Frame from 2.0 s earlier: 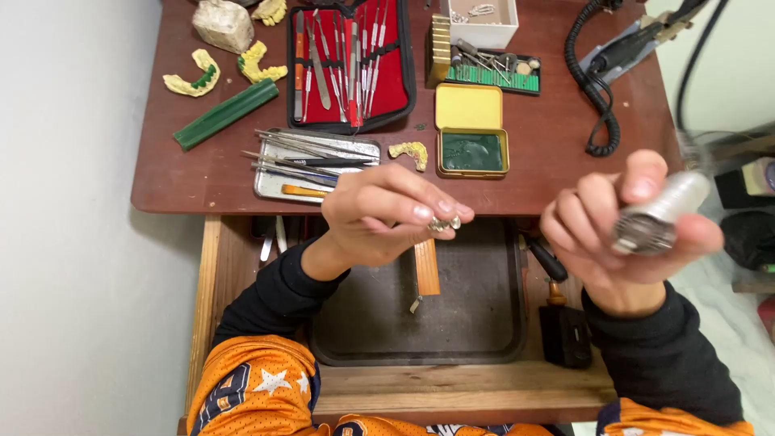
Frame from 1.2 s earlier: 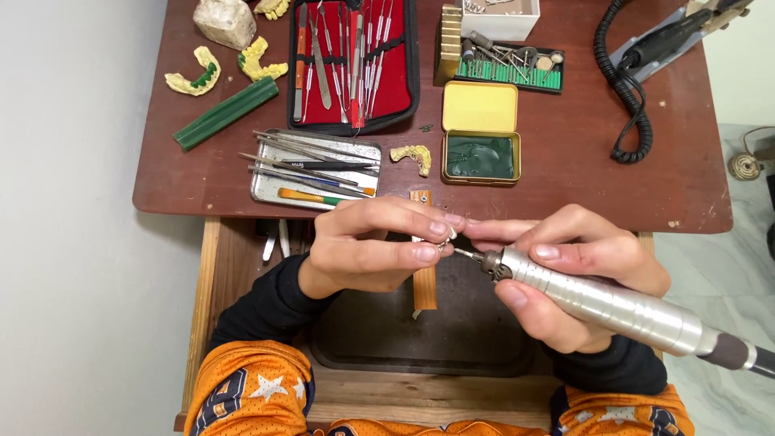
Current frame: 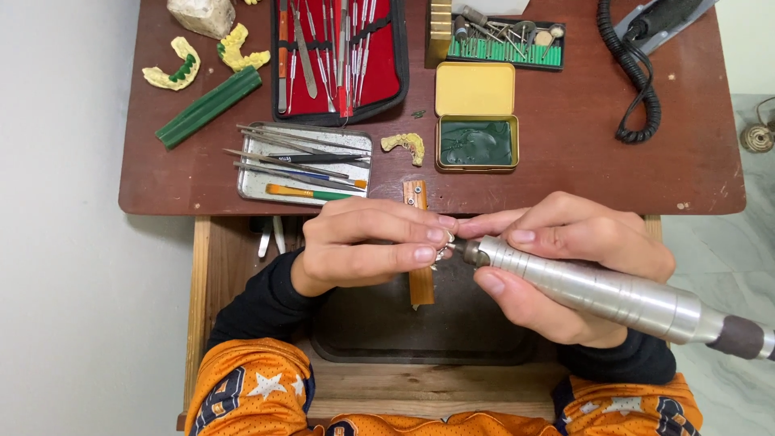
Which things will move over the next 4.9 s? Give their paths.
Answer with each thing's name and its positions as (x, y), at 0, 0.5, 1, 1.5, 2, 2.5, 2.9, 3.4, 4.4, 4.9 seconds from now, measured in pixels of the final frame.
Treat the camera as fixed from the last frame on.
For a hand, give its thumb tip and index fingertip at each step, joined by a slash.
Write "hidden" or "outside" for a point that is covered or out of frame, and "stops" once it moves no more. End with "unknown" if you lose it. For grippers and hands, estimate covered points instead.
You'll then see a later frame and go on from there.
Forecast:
silver rotary tool handpiece: (602, 293) (604, 292) (609, 297) (601, 302) (597, 310) (601, 319) (600, 319) (620, 300) (604, 315) (601, 315)
left hand: (427, 260)/(434, 251) (427, 260)/(433, 254) (429, 260)/(435, 254) (433, 264)/(436, 258) (436, 264)/(436, 258) (432, 266)/(437, 263) (438, 266)/(437, 260) (443, 267)/(427, 262) (437, 272)/(437, 270) (439, 266)/(438, 266)
right hand: (484, 282)/(525, 250) (486, 287)/(524, 252) (492, 290)/(533, 254) (487, 290)/(529, 252) (483, 287)/(527, 255) (488, 289)/(530, 261) (486, 290)/(529, 259) (513, 290)/(553, 254) (494, 286)/(540, 260) (493, 282)/(537, 260)

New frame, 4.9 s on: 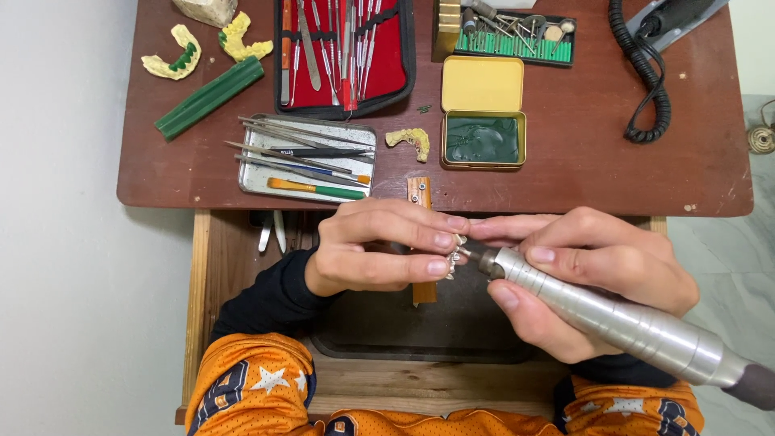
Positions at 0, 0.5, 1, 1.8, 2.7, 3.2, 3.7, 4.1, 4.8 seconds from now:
silver rotary tool handpiece: (613, 320) (606, 317) (634, 306) (674, 297) (678, 301) (669, 283) (643, 265) (631, 253) (619, 262)
small silver dental grill: (454, 257) (452, 254) (444, 263) (416, 189) (409, 191) (409, 191) (409, 191) hidden hidden
off-white stone block: (205, 7) (205, 7) (205, 7) (205, 7) (205, 7) outside (243, 52) (393, 266) (402, 288)
left hand: (446, 266)/(445, 266) (444, 266)/(444, 263) (438, 270)/(425, 267) (400, 188)/(404, 185) (388, 177)/(401, 153) outside unknown
right hand: (501, 283)/(548, 262) (498, 284)/(542, 259) (533, 283)/(569, 262) (584, 278)/(633, 252) (582, 282)/(627, 254) (569, 268)/(613, 234) (559, 256)/(598, 222) (549, 246)/(572, 219) (530, 264)/(558, 236)

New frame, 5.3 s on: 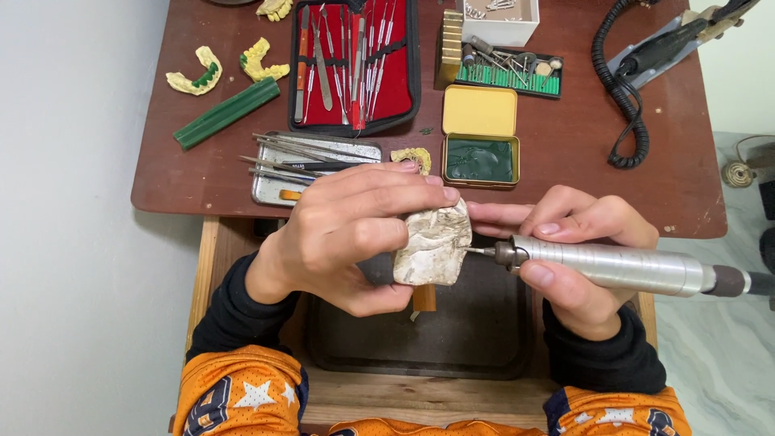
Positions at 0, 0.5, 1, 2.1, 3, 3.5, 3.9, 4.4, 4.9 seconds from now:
silver rotary tool handpiece: (612, 265) (608, 267) (599, 264) (588, 261) (593, 259) (594, 253) (593, 256) stops
off-white stone block: (431, 243) (432, 247) (429, 253) stops
left hand: (421, 283)/(411, 238) (420, 286)/(413, 242) (418, 282)/(412, 251) (417, 280)/(416, 247) (416, 283)/(412, 249) (415, 290)/(410, 257) stops
right hand: (532, 265)/(557, 240) (526, 269)/(553, 241) (512, 267)/(533, 240) (494, 263)/(518, 240) (501, 262)/(525, 237) (508, 263)/(527, 236) stops

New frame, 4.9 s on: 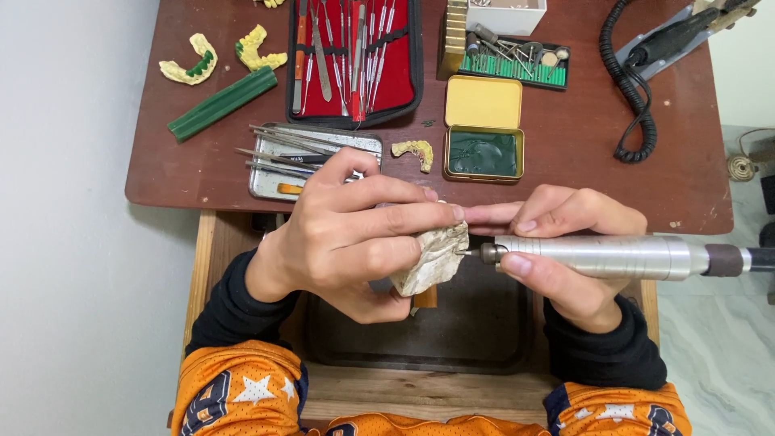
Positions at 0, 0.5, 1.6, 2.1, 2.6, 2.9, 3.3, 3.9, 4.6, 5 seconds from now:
silver rotary tool handpiece: (602, 257) (605, 254) (597, 248) (596, 247) (595, 248) (608, 248) (612, 248) (630, 240) (628, 234) (657, 236)
off-white stone block: (430, 254) (429, 257) (434, 258) (435, 256) (436, 257) (435, 259) (433, 259) (222, 5) (225, 5) (225, 11)
left hand: (425, 281)/(409, 254) (423, 285)/(408, 256) (421, 290)/(392, 264) (422, 290)/(391, 264) (424, 294)/(389, 267) (424, 296)/(392, 266) (418, 297)/(383, 266) outside (243, 13)/outside outside
right hand: (512, 261)/(536, 239) (514, 263)/(536, 239) (521, 263)/(535, 234) (523, 264)/(535, 233) (521, 265)/(535, 234) (532, 263)/(545, 237) (536, 261)/(550, 234) (572, 244)/(573, 206) (545, 257)/(565, 209) (621, 265)/(612, 224)

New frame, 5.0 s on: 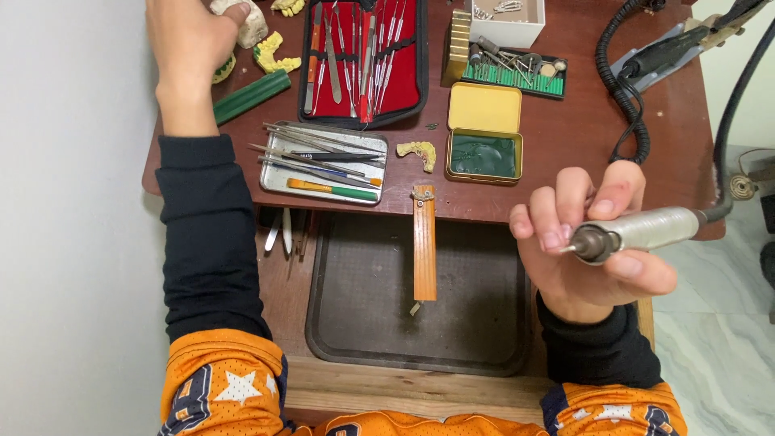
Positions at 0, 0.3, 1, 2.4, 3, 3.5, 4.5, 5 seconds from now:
silver rotary tool handpiece: (644, 230) (631, 214) (614, 229) (615, 312) (609, 312) (610, 312) (605, 323) (605, 313)
small silver dental grill: (421, 195) (427, 196) (437, 179) (474, 241) (474, 244) (472, 245) (471, 255) (465, 254)
left hand: (244, 3)/outside (422, 194)/(416, 177) (429, 183)/(422, 182) (459, 257)/(452, 241) (454, 259)/(454, 255) (456, 263)/(456, 256) (458, 273)/(456, 254) (460, 262)/(459, 242)
right hand: (611, 258)/(603, 218) (571, 218)/(569, 185) (520, 238)/(539, 199) (496, 296)/(537, 255) (489, 289)/(528, 253) (491, 289)/(531, 254) (485, 298)/(527, 262) (490, 287)/(531, 254)

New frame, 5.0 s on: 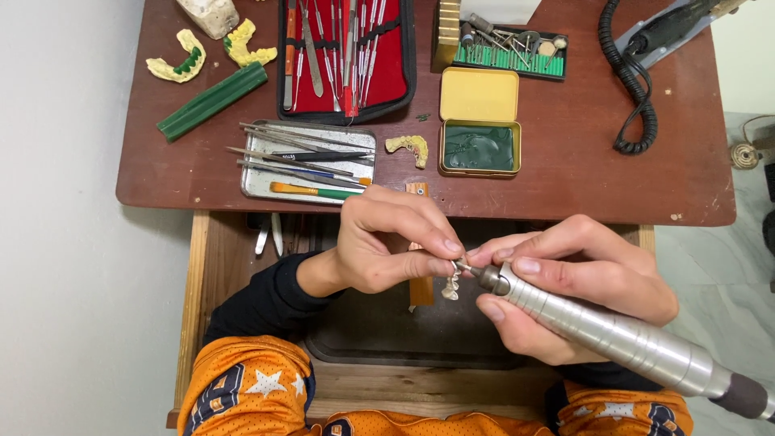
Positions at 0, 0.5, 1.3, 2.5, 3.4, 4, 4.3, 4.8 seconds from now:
silver rotary tool handpiece: (610, 331) (609, 314) (609, 306) (606, 322) (598, 332) (602, 331) (594, 328) (596, 329)
small silver dental grill: (454, 279) (452, 269) (453, 257) stops
left hand: (453, 271)/(451, 251) (456, 250)/(461, 239) (459, 237)/(460, 230) (454, 233)/(457, 225) (450, 245)/(447, 232) (450, 239)/(450, 230) stops
right hand: (485, 299)/(528, 266) (486, 292)/(525, 253) (489, 279)/(527, 246) (483, 281)/(525, 253) (476, 285)/(525, 261) (477, 284)/(524, 259) (476, 283)/(520, 257) (473, 282)/(517, 255)

